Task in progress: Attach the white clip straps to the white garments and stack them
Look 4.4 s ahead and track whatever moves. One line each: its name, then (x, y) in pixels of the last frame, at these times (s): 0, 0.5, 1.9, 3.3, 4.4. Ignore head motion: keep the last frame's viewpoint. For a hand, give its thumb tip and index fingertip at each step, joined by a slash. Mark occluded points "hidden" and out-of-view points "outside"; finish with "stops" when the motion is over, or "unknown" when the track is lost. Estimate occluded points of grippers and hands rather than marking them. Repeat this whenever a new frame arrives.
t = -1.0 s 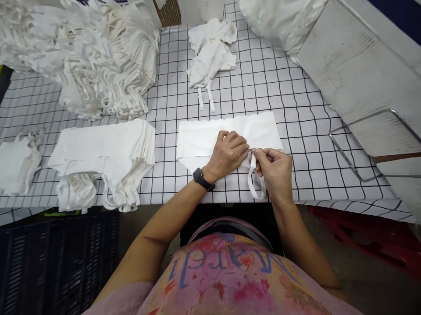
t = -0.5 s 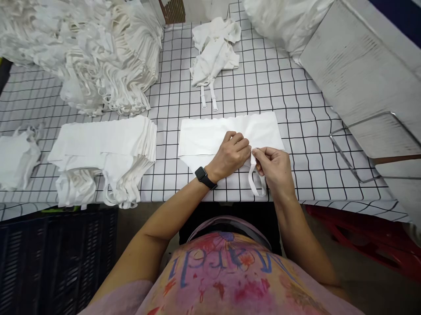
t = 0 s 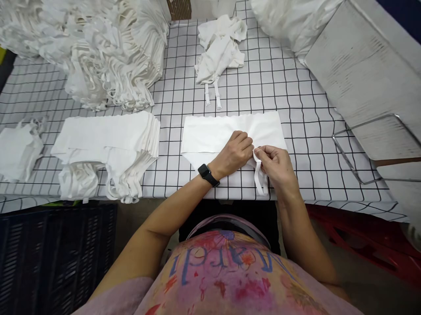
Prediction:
small white clip strap: hidden hidden hidden (226, 234) (228, 178)
left hand: (254, 146)/(248, 155) (252, 144)/(248, 155) (190, 201)/(207, 193) (198, 201)/(207, 193) (199, 201)/(204, 191)
right hand: (254, 150)/(258, 160) (251, 153)/(256, 161) (200, 217)/(204, 220) (227, 233)/(217, 222) (225, 174)/(226, 175)

